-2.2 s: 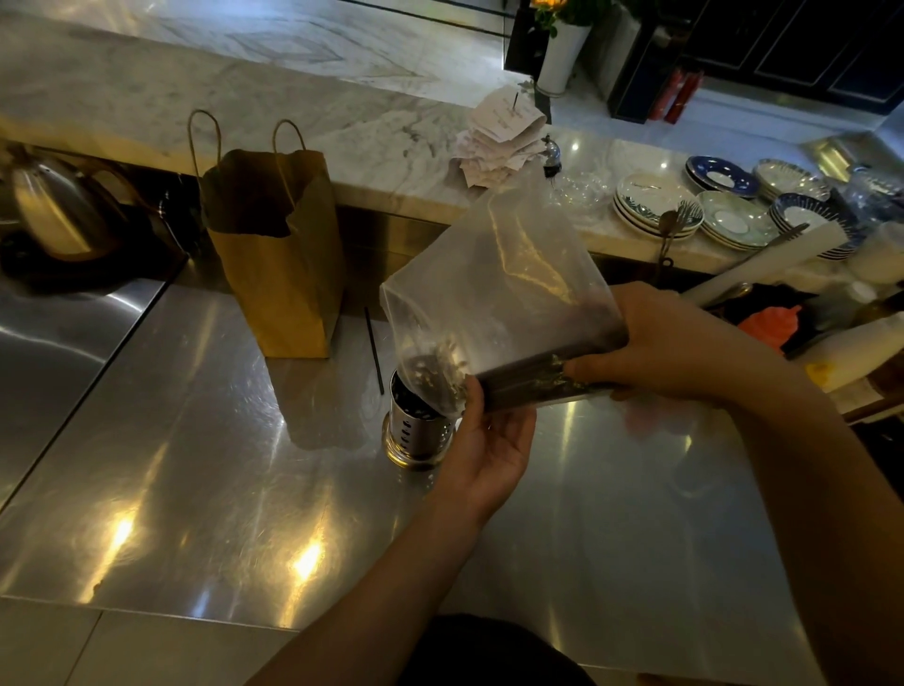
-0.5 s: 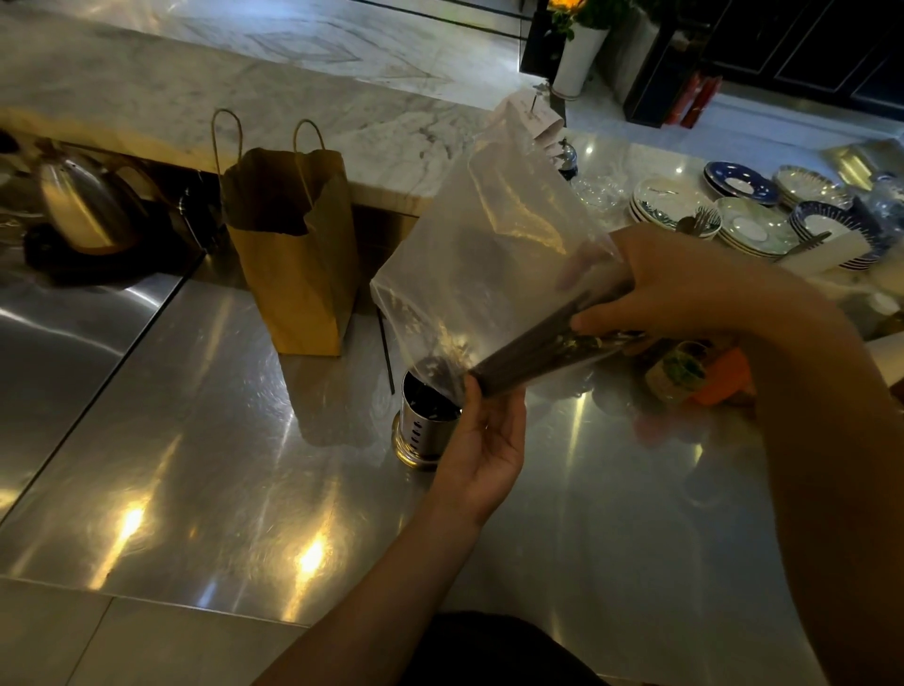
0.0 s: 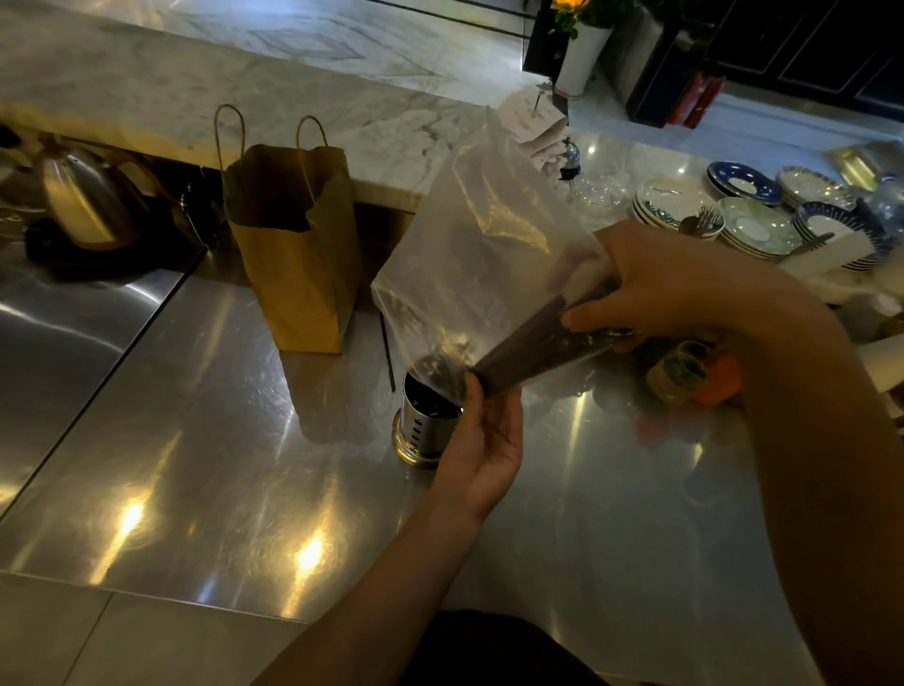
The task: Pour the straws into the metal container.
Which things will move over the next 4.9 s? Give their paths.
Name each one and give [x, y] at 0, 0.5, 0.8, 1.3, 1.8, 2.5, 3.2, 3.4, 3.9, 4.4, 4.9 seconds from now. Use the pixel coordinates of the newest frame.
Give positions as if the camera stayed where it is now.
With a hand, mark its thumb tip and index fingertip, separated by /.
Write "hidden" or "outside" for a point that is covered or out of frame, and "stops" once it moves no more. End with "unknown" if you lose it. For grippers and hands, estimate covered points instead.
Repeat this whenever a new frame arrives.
clear plastic bag: [492, 262] [482, 264] [482, 267] [473, 255] [481, 233] [483, 237] [494, 220] [486, 233] [480, 222] [480, 237] [481, 242]
bunch of black straws: [541, 342] [533, 345] [533, 343] [527, 333] [538, 328] [540, 329] [546, 323] [546, 331] [547, 334] [538, 339] [529, 347]
left hand: [483, 378]/[507, 370] [482, 376]/[507, 369] [483, 370]/[506, 367] [484, 370]/[499, 358] [480, 361]/[506, 355] [476, 355]/[500, 351] [478, 348]/[504, 346] [487, 356]/[506, 350] [485, 357]/[503, 348] [475, 361]/[491, 349] [460, 382]/[487, 399]
right hand: [559, 322]/[554, 274] [549, 318]/[538, 268] [541, 309]/[537, 268] [533, 282]/[533, 267] [546, 259]/[540, 242] [543, 260]/[535, 249] [559, 254]/[549, 252] [544, 265]/[535, 254] [549, 266]/[543, 250] [545, 261]/[538, 251] [547, 258]/[540, 256]

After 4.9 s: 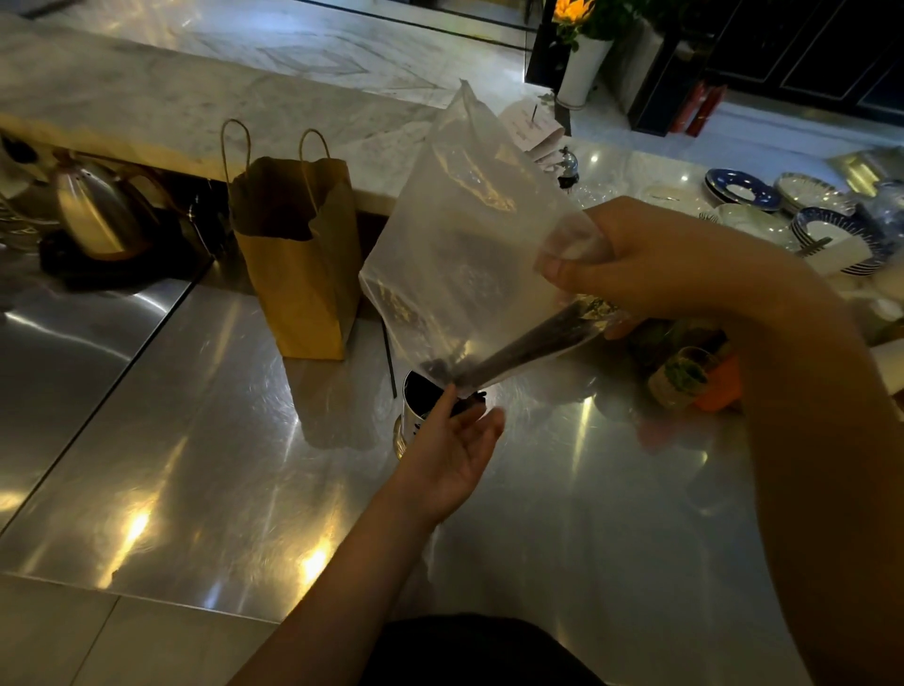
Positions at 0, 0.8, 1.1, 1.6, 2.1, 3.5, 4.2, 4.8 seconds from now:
clear plastic bag: [475, 248] [467, 244] [472, 243] [470, 239] [476, 248] [467, 234] [479, 208] [484, 238]
bunch of black straws: [523, 349] [509, 344] [506, 345] [501, 344] [484, 374] [449, 400] stops
left hand: [458, 386]/[485, 403] [424, 372]/[420, 379] [421, 370]/[417, 371] [432, 392]/[429, 369] [426, 393]/[429, 374] [426, 397]/[423, 359] [449, 388]/[443, 347] [450, 400]/[452, 372]
right hand: [539, 262]/[532, 261] [532, 249]/[523, 247] [531, 251]/[524, 250] [534, 245]/[529, 245] [533, 251]/[526, 253] [532, 229]/[523, 217] [544, 216]/[532, 219] [548, 224]/[535, 239]

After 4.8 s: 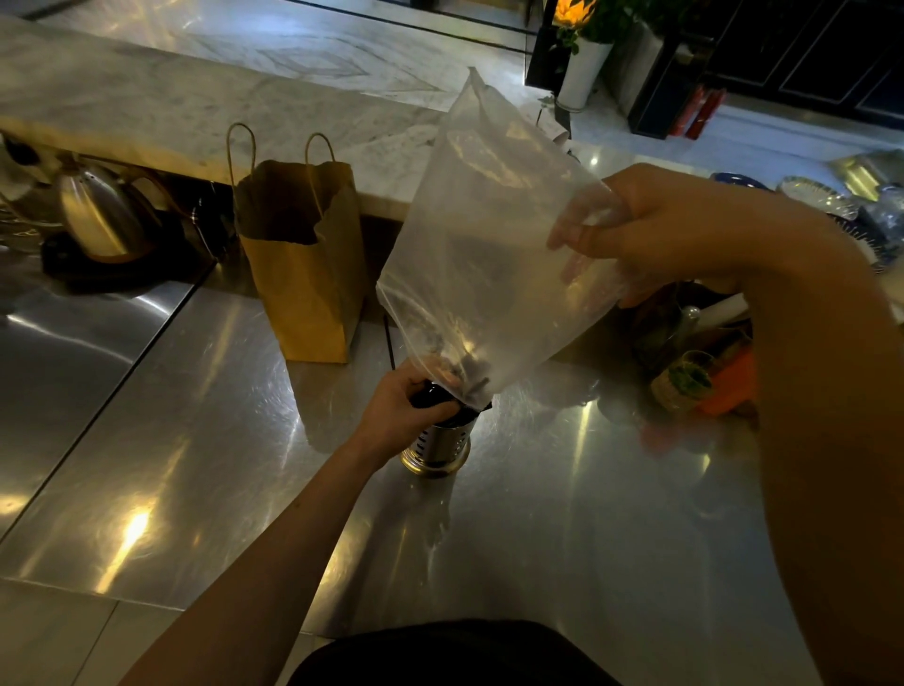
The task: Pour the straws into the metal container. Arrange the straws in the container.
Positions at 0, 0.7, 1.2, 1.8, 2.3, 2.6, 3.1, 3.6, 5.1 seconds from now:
clear plastic bag: [494, 243] [536, 211] [589, 229] [588, 299] [580, 383] [564, 404] [544, 411] stops
single black straw: [388, 344] [388, 344] [388, 344] [388, 344] [388, 344] [388, 344] [388, 344] [398, 344] [402, 298]
single black straw: hidden hidden [425, 319] [425, 319] [425, 319] [425, 319] [425, 319] [425, 319] [446, 303]
left hand: [456, 404]/[458, 376] [460, 412]/[438, 376] [474, 428]/[423, 344] [476, 432]/[433, 351] [470, 422]/[447, 369] [440, 380]/[420, 353] [398, 361]/[378, 362] [404, 359]/[379, 355] [400, 321]/[399, 311]
right hand: [560, 230]/[546, 244] [613, 222]/[592, 237] [655, 260]/[632, 261] [617, 361]/[609, 346] [587, 429]/[576, 417] [557, 437]/[550, 432] [544, 453]/[573, 487] [517, 406]/[539, 393] [464, 327]/[460, 327]

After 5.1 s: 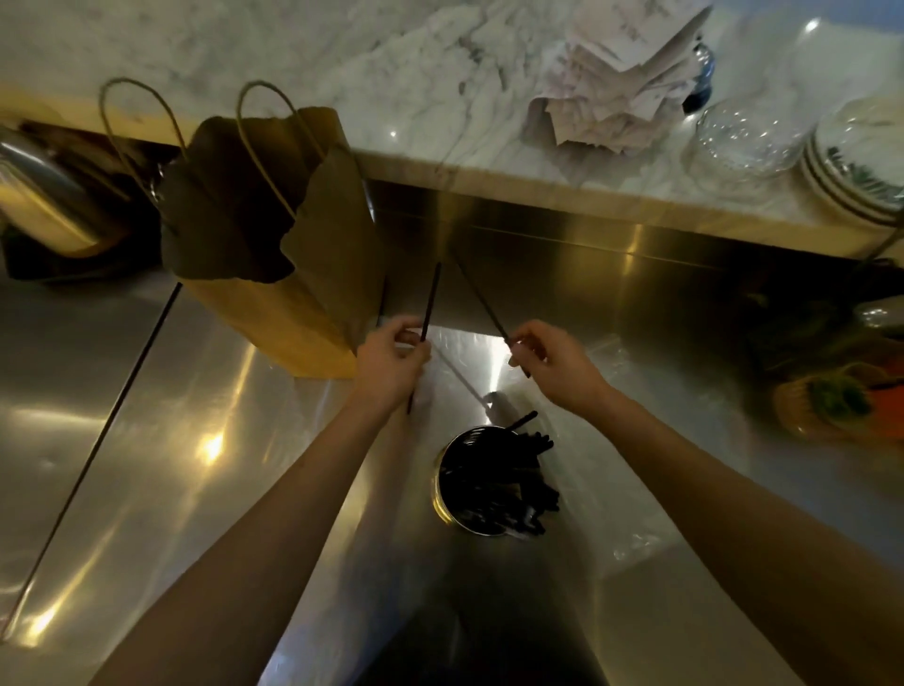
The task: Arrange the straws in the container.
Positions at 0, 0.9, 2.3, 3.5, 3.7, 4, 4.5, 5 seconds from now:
single black straw: [424, 335] outside outside outside outside [455, 645] hidden hidden
single black straw: [490, 314] [464, 436] [465, 655] [456, 527] [449, 500] [456, 483] hidden hidden
left hand: [427, 341]/[425, 322] [473, 462]/[488, 449] [468, 593]/[489, 565] [486, 536]/[494, 519] [470, 522]/[474, 491] [473, 502]/[470, 475] [483, 487]/[484, 454] [527, 584]/[494, 421]
right hand: [515, 345]/[509, 343] [496, 520]/[480, 491] [533, 536]/[537, 500] [503, 605]/[506, 594] [569, 587]/[568, 569] [606, 536]/[600, 524] [570, 473]/[566, 436] [549, 493]/[565, 434]

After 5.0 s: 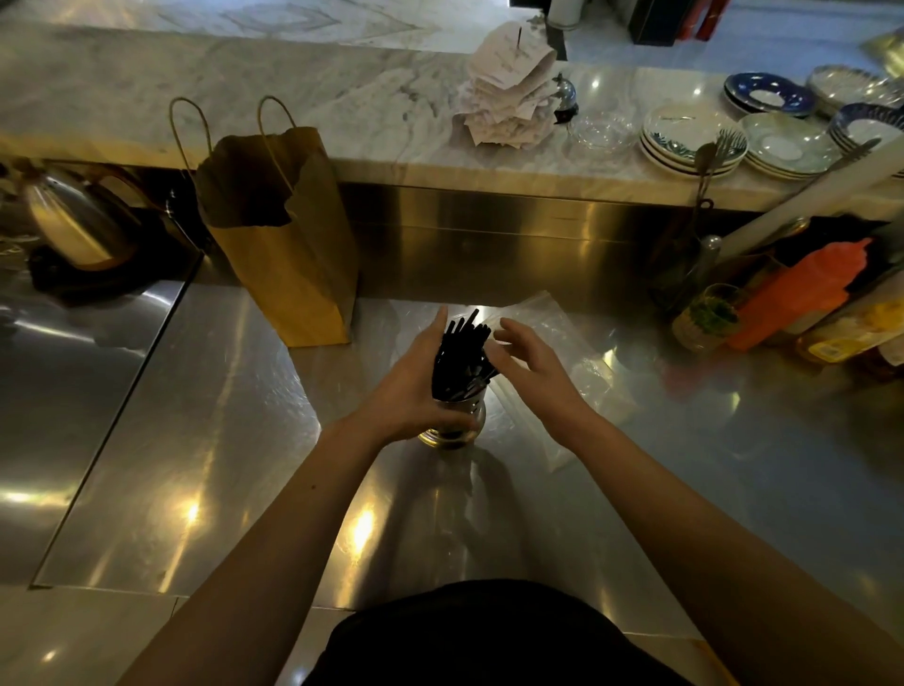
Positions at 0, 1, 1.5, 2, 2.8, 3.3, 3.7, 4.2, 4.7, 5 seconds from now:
bunch of black straws: [462, 359] [466, 349] [459, 342] [460, 337] [446, 341] [442, 347] [440, 346] stops
left hand: [481, 417]/[446, 311] [488, 386]/[471, 322] [478, 358]/[475, 335] [492, 355]/[468, 319] [471, 358]/[439, 301] [419, 333]/[416, 308] [416, 334]/[407, 313] [410, 337]/[401, 318] [404, 333]/[402, 320] [400, 324]/[400, 311]
right hand: [487, 346]/[498, 320] [505, 324]/[458, 334] [515, 319]/[468, 336] [502, 322]/[473, 328] [475, 336]/[470, 314] [469, 327]/[461, 312] [459, 331]/[455, 304] [453, 323]/[447, 310] [455, 327]/[451, 317] [458, 326]/[454, 310]

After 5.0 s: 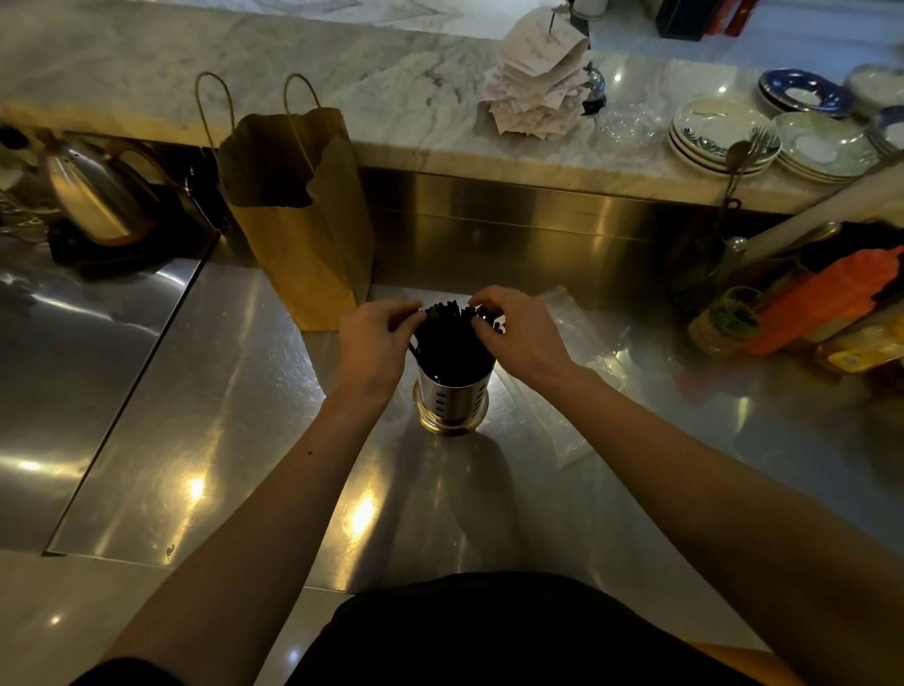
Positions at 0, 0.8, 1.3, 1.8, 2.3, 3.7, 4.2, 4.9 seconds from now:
left hand: [418, 313]/[418, 300] [416, 310]/[407, 292] [411, 260]/[404, 240] [376, 236]/[365, 223] [438, 293]/[439, 289] [466, 340]/[460, 315] [437, 351]/[437, 317] [429, 327]/[415, 303]
right hand: [475, 317]/[472, 301] [479, 317]/[474, 295] [445, 318]/[442, 287] [453, 327]/[441, 316] [463, 325]/[449, 319] [448, 294]/[454, 297] [452, 342]/[454, 331] [465, 329]/[459, 312]

